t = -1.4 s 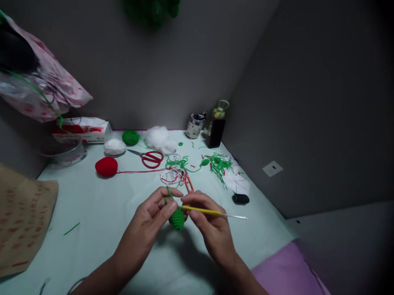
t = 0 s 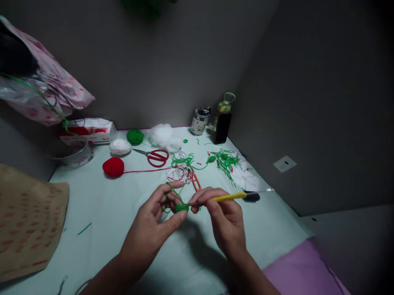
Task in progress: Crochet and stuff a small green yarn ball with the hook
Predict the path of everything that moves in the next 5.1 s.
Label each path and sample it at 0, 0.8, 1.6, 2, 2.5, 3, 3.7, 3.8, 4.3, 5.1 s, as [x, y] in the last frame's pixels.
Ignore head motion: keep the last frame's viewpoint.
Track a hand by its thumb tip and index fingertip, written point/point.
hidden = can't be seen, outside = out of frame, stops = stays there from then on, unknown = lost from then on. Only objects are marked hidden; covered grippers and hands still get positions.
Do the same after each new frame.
small green crocheted ball: [182, 208] [179, 202] [175, 198] [183, 218] [180, 213] [183, 214] [177, 205] [177, 205] [174, 206] [175, 214]
yellow-handled crochet hook: [229, 197] [212, 241] [216, 210] [224, 231] [219, 221] [216, 203] [221, 186] [221, 188] [224, 215] [240, 209]
left hand: [186, 207]/[180, 186] [181, 199]/[177, 181] [177, 195]/[165, 172] [181, 204]/[183, 178] [184, 205]/[180, 178] [183, 205]/[185, 180] [183, 204]/[180, 179] [183, 205]/[179, 179] [180, 204]/[177, 182] [178, 205]/[181, 179]
right hand: [208, 200]/[199, 204] [188, 214]/[176, 208] [196, 204]/[184, 207] [196, 215]/[186, 205] [189, 210]/[179, 204] [198, 199]/[188, 202] [205, 190]/[195, 196] [203, 190]/[194, 196] [194, 210]/[182, 210] [213, 207]/[201, 209]

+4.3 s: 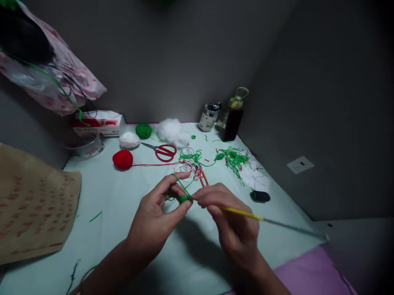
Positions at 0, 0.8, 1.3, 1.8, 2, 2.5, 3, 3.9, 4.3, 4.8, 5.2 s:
small green crocheted ball: [185, 200] [188, 208] [187, 214] [199, 214] [196, 207] [191, 202] [193, 203] [195, 210] [192, 202] [196, 209] [193, 210]
yellow-handled crochet hook: [241, 213] [261, 208] [243, 189] [242, 201] [242, 197] [248, 192] [217, 259] [250, 192] [229, 263] [238, 209] [254, 200]
left hand: [191, 199]/[188, 176] [192, 199]/[193, 174] [193, 204]/[198, 177] [201, 209]/[188, 166] [197, 203]/[189, 164] [193, 201]/[186, 168] [195, 202]/[184, 166] [196, 203]/[188, 167] [196, 204]/[186, 167] [199, 202]/[197, 176] [197, 200]/[198, 178]
right hand: [207, 206]/[196, 205] [229, 204]/[217, 205] [226, 192]/[216, 196] [213, 202]/[204, 203] [216, 196]/[208, 198] [224, 193]/[215, 197] [200, 219]/[190, 215] [226, 195]/[216, 200] [201, 220]/[189, 218] [210, 202]/[201, 201] [224, 199]/[214, 199]

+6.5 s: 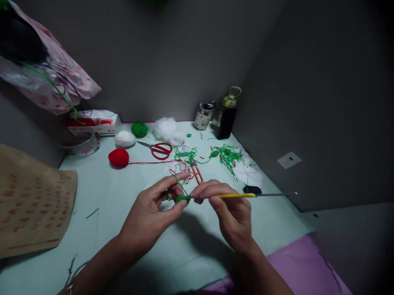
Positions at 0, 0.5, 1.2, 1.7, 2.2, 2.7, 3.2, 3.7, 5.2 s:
small green crocheted ball: [183, 199] [177, 194] [184, 197] [183, 197] [178, 194] [182, 194] [182, 199] [191, 202] [188, 200]
yellow-handled crochet hook: [236, 196] [212, 234] [230, 227] [239, 198] [224, 235] [216, 236] [237, 209] [229, 192] [226, 184]
left hand: [187, 199]/[189, 175] [181, 195]/[186, 173] [187, 192]/[184, 170] [184, 192]/[184, 171] [180, 193]/[181, 170] [186, 193]/[183, 171] [187, 194]/[186, 171] [192, 199]/[188, 169] [196, 203]/[189, 167]
right hand: [209, 198]/[199, 200] [192, 207]/[183, 207] [201, 205]/[191, 200] [212, 196]/[202, 195] [196, 209]/[185, 206] [190, 208]/[181, 200] [209, 202]/[200, 197] [206, 194]/[199, 194] [208, 185]/[202, 189]

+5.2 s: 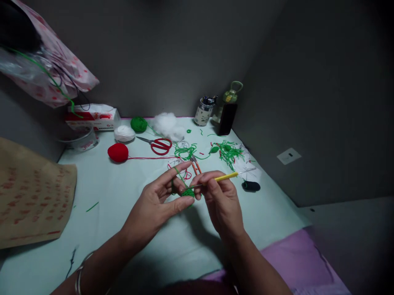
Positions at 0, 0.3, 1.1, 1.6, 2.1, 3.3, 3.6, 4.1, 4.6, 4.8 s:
small green crocheted ball: [188, 193] [185, 193] [179, 187] [191, 196] [187, 193] [186, 194] [183, 186] [185, 195] [182, 189] [191, 196]
yellow-handled crochet hook: [225, 177] [226, 173] [214, 239] [230, 172] [237, 181] [236, 183] [218, 236] [240, 187] [242, 192] [231, 188]
left hand: [196, 196]/[189, 162] [192, 194]/[187, 162] [183, 186]/[182, 164] [194, 195]/[190, 166] [190, 193]/[187, 164] [187, 189]/[188, 168] [184, 189]/[186, 168] [186, 184]/[186, 164] [181, 188]/[185, 165] [190, 191]/[192, 169]
right hand: [208, 178]/[201, 182] [214, 174]/[205, 180] [189, 206]/[181, 202] [216, 174]/[209, 180] [214, 185]/[205, 188] [212, 184]/[203, 186] [193, 202]/[182, 199] [214, 186]/[206, 187] [217, 189]/[208, 189] [209, 186]/[201, 186]

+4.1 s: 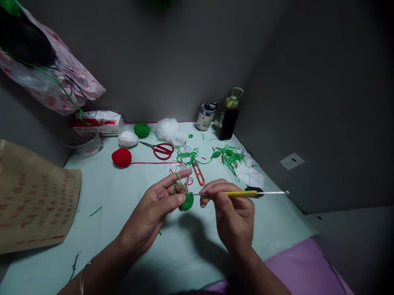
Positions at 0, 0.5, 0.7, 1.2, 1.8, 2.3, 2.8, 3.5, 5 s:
small green crocheted ball: [187, 201] [184, 194] [193, 202] [189, 202] [192, 200] [193, 205] [186, 199] [192, 202] [194, 205]
yellow-handled crochet hook: [241, 193] [244, 199] [233, 194] [231, 191] [233, 199] [235, 220] [246, 200] [245, 196] [243, 240]
left hand: [188, 190]/[188, 169] [183, 194]/[187, 171] [192, 196]/[194, 174] [194, 197]/[189, 167] [197, 201]/[192, 170] [193, 192]/[194, 176] [191, 190]/[192, 173] [194, 193]/[191, 191] [199, 197]/[193, 195]
right hand: [216, 192]/[208, 194] [219, 196]/[210, 195] [211, 192]/[203, 192] [211, 191]/[204, 191] [209, 194]/[200, 193] [206, 202]/[197, 196] [215, 196]/[206, 193] [223, 192]/[213, 193] [209, 211]/[199, 204]

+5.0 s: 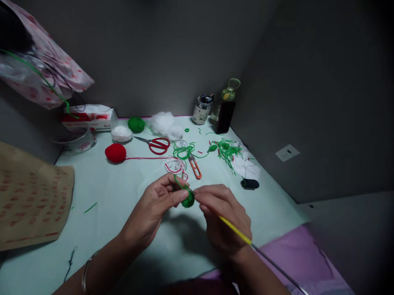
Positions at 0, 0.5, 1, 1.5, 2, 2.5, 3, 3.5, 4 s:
small green crocheted ball: [188, 198] [190, 200] [188, 199] [188, 200] [189, 200] [192, 204] [199, 201] [188, 199] [183, 197]
yellow-handled crochet hook: [236, 230] [238, 205] [242, 189] [242, 193] [241, 204] [235, 214] [233, 197] [227, 176] [237, 195]
left hand: [192, 190]/[187, 188] [194, 190]/[191, 168] [191, 189]/[189, 187] [191, 190]/[186, 188] [192, 189]/[188, 189] [198, 193]/[196, 181] [196, 197]/[192, 164] [191, 197]/[191, 167] [192, 195]/[190, 170]
right hand: [203, 203]/[192, 197] [208, 194]/[200, 191] [217, 184]/[210, 183] [217, 189]/[208, 189] [210, 195]/[202, 194] [204, 198]/[197, 193] [205, 190]/[199, 190] [215, 178]/[206, 184] [211, 194]/[200, 195]

